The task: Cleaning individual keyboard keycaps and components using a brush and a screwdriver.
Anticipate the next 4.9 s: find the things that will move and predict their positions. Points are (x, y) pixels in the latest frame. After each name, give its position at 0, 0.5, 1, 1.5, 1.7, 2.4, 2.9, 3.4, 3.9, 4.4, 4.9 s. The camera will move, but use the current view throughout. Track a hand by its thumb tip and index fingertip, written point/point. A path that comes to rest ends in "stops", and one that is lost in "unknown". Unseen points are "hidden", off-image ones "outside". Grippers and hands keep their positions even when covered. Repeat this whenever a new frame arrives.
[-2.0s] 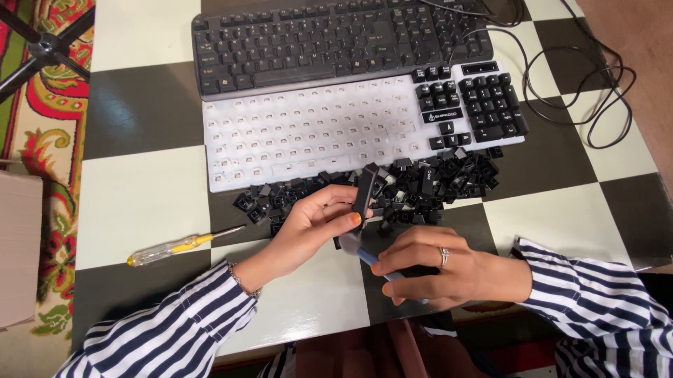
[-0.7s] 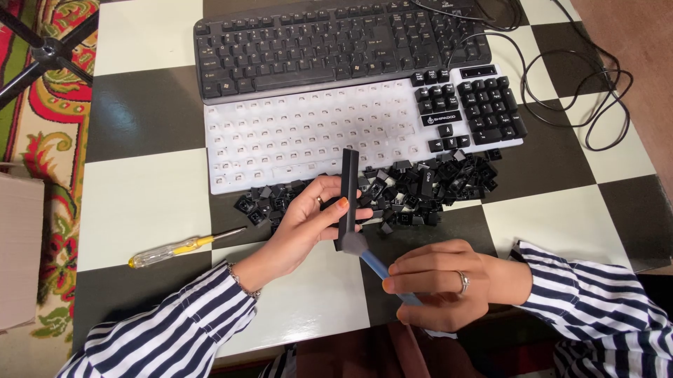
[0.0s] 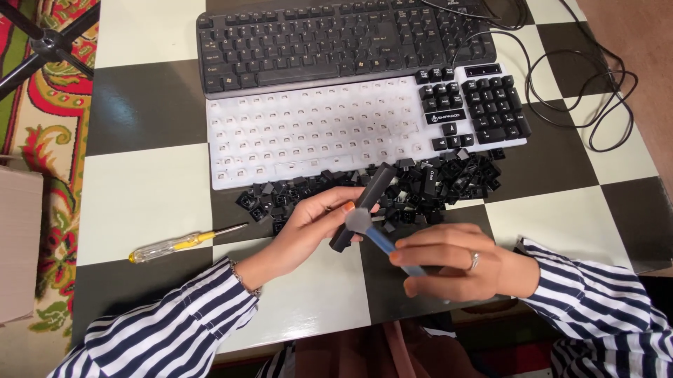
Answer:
long black spacebar keycap: (364, 206) (360, 205) (345, 195) (358, 190) (356, 179) (316, 161) (316, 164) (315, 162) (324, 156) (337, 149) (311, 157)
blue-handled brush: (396, 253) (402, 234) (430, 213) (441, 194) (441, 189) (386, 151) (387, 154) (388, 152) (388, 177) (370, 162) (380, 143)
left hand: (348, 207)/(370, 195) (345, 206)/(366, 192) (343, 208)/(344, 171) (340, 209)/(341, 189) (325, 196)/(323, 173) (283, 176)/(287, 152) (281, 181)/(278, 165) (278, 175)/(279, 157) (297, 176)/(274, 120) (303, 186)/(303, 155) (276, 175)/(284, 152)
right hand: (407, 284)/(409, 278) (414, 279)/(415, 268) (384, 238)/(385, 198) (407, 193)/(400, 172) (402, 188)/(405, 162) (359, 166)/(359, 150) (360, 167)/(361, 152) (360, 175)/(353, 146) (352, 194)/(351, 184) (340, 180)/(341, 174) (353, 161)/(352, 145)

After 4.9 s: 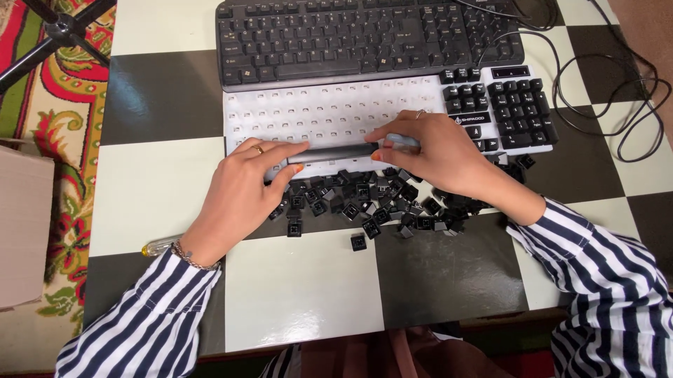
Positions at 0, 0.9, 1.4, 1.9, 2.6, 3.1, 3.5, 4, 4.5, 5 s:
long black spacebar keycap: (332, 152) (333, 153) (334, 154) (333, 156) (331, 155) (332, 156) (332, 158) (331, 159) (333, 159) (340, 164)
blue-handled brush: (405, 142) (405, 141) (404, 142) (405, 144) (403, 144) (401, 144) (401, 147) (400, 149) (402, 147) (399, 169)
right hand: (376, 158)/(374, 142) (379, 152)/(377, 144) (377, 156)/(379, 145) (378, 158)/(378, 148) (377, 158)/(376, 148) (378, 157)/(375, 146) (376, 161)/(376, 149) (376, 162)/(376, 149) (379, 164)/(379, 149) (370, 187)/(371, 162)

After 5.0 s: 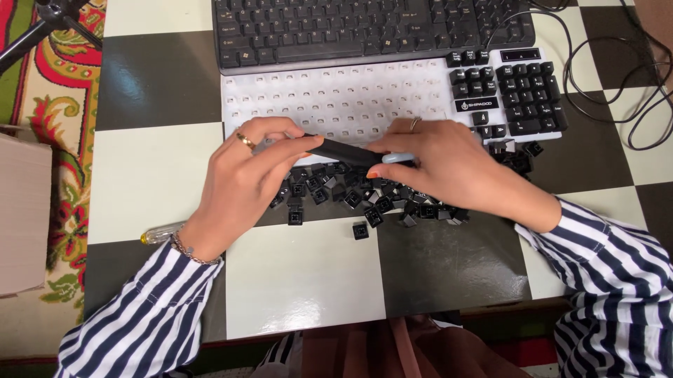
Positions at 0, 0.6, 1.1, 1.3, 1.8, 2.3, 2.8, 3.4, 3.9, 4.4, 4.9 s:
long black spacebar keycap: (343, 152) (371, 155) (339, 142) (339, 144) stops
blue-handled brush: (404, 158) (405, 160) (410, 132) (410, 135) (407, 142) (403, 146) (410, 166) (418, 192) (413, 206) (444, 181) (420, 193)
pile of small black keycaps: (383, 195) (383, 195) (383, 195) (383, 195) (383, 195) (383, 195) (383, 195) (359, 183) (359, 186) (376, 187) (370, 182)
left hand: (304, 154)/(316, 138) (345, 188)/(343, 160) (304, 157)/(314, 135) (305, 157)/(315, 137) (301, 156)/(316, 138) (302, 160)/(315, 140) (293, 150)/(302, 130) (281, 214)/(279, 195) (319, 207)/(313, 196) (323, 212)/(318, 182) (345, 236)/(343, 194)
right hand: (374, 177)/(375, 150) (365, 180)/(363, 177) (379, 142)/(378, 129) (378, 144)/(378, 133) (379, 150)/(382, 136) (381, 154)/(377, 137) (391, 144)/(387, 116) (399, 203)/(376, 189) (387, 221)/(378, 205) (432, 184)/(410, 174) (397, 203)/(403, 196)

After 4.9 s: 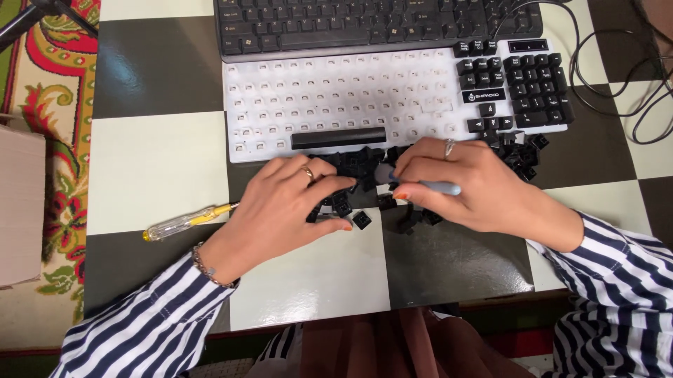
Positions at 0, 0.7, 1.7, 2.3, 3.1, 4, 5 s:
blue-handled brush: (424, 185) (415, 220) (421, 191) (433, 176) (442, 205) (438, 193) (449, 172)
pile of small black keycaps: (373, 173) (394, 167) (377, 169) (376, 175) (388, 173) (383, 173) (378, 175)
left hand: (347, 228)/(345, 186) (346, 216)/(350, 204) (324, 227)/(316, 197) (316, 190)/(295, 190) (345, 236)/(343, 198) (330, 194)/(344, 183) (312, 176)/(330, 172)
right hand: (400, 195)/(407, 187) (393, 243)/(399, 233) (394, 205)/(358, 182) (420, 180)/(399, 170) (429, 250)/(404, 209) (418, 217)/(399, 194) (411, 188)/(399, 166)

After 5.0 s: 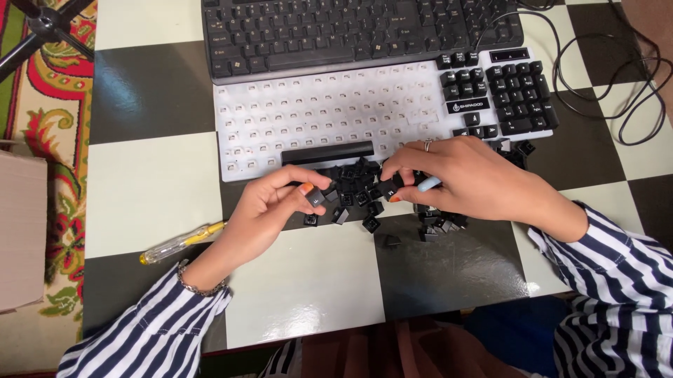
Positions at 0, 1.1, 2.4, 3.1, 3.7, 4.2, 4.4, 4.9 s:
blue-handled brush: (436, 181) (510, 165) (478, 184) (448, 206) (446, 236) (421, 235) (409, 243) (428, 245)
black Shift keycap: hidden (458, 180) (437, 191) (413, 202) (359, 201) (360, 208) stops
pile of small black keycaps: (368, 187) (419, 185) (414, 182) (421, 179) stops
left hand: (305, 190)/(322, 185) (375, 255)/(386, 226) (381, 245)/(369, 223) (373, 236)/(369, 191) (363, 217)/(351, 194) (367, 221)/(360, 196) (363, 220)/(360, 201) (363, 219)/(362, 196)
right hand: (401, 198)/(388, 177) (474, 198)/(456, 158) (436, 199)/(446, 180) (410, 219)/(397, 159) (398, 236)/(397, 221) (399, 273)/(419, 244) (403, 301)/(411, 259) (404, 285)/(424, 251)

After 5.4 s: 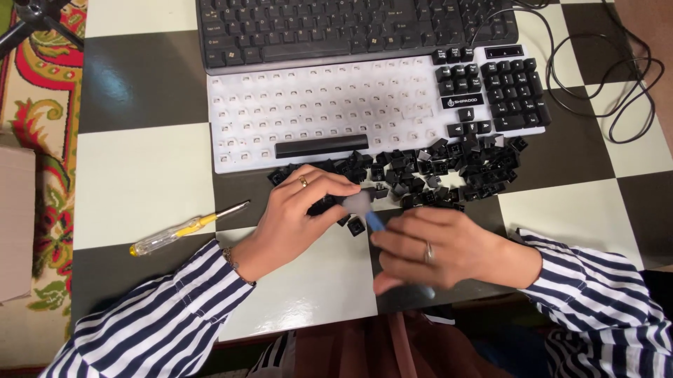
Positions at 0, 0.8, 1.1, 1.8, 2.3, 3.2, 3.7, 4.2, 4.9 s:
blue-handled brush: (387, 239) (394, 234) (378, 246) (397, 243) (381, 242) (412, 222) (397, 231) (382, 218) (397, 205)
black Shift keycap: (354, 197) (353, 201) (356, 199) (350, 200) (355, 196) (350, 191) (351, 169) stops
left hand: (346, 209)/(351, 189) (349, 209)/(347, 198) (348, 210)/(347, 200) (349, 210)/(346, 197) (345, 206)/(343, 194) (351, 203)/(341, 191) (333, 180)/(339, 159) (329, 177)/(346, 167) (329, 179)/(349, 171)
right hand: (373, 283)/(391, 253) (375, 270)/(398, 251) (368, 284)/(383, 265) (380, 294)/(410, 262) (376, 302)/(392, 257) (389, 293)/(417, 243) (386, 290)/(410, 256) (375, 278)/(397, 245) (379, 257)/(406, 232)

